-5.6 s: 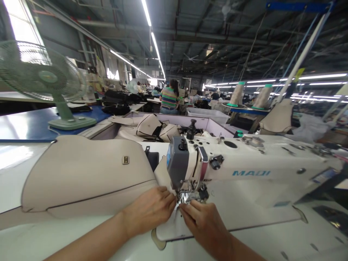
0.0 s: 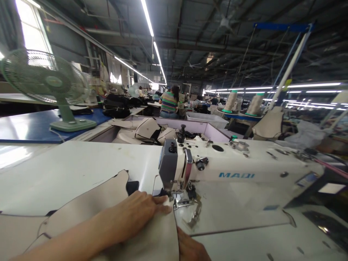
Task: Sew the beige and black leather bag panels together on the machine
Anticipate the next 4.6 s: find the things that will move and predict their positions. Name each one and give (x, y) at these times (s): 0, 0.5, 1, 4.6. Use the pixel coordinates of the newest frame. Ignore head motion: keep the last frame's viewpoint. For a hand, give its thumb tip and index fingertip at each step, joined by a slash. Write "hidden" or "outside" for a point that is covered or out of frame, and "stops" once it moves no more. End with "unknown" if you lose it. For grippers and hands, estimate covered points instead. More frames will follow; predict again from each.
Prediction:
beige and black leather bag panels: (101, 210) outside outside (129, 185)
left hand: (147, 209)/(174, 208) outside/(167, 260) outside/(155, 256) (171, 241)/(169, 242)
right hand: (170, 245)/(159, 239) outside (193, 256)/(182, 234) (178, 219)/(175, 225)

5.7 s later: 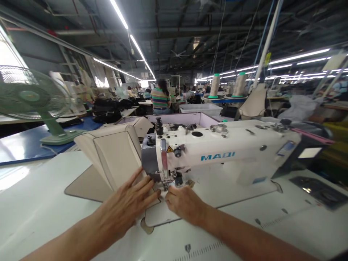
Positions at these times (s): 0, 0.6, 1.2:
beige and black leather bag panels: (114, 165) (112, 167) (95, 192)
left hand: (147, 214)/(162, 193) (145, 208)/(159, 193) (146, 213)/(161, 202)
right hand: (167, 200)/(169, 203) (169, 200)/(169, 205) (167, 213)/(167, 213)

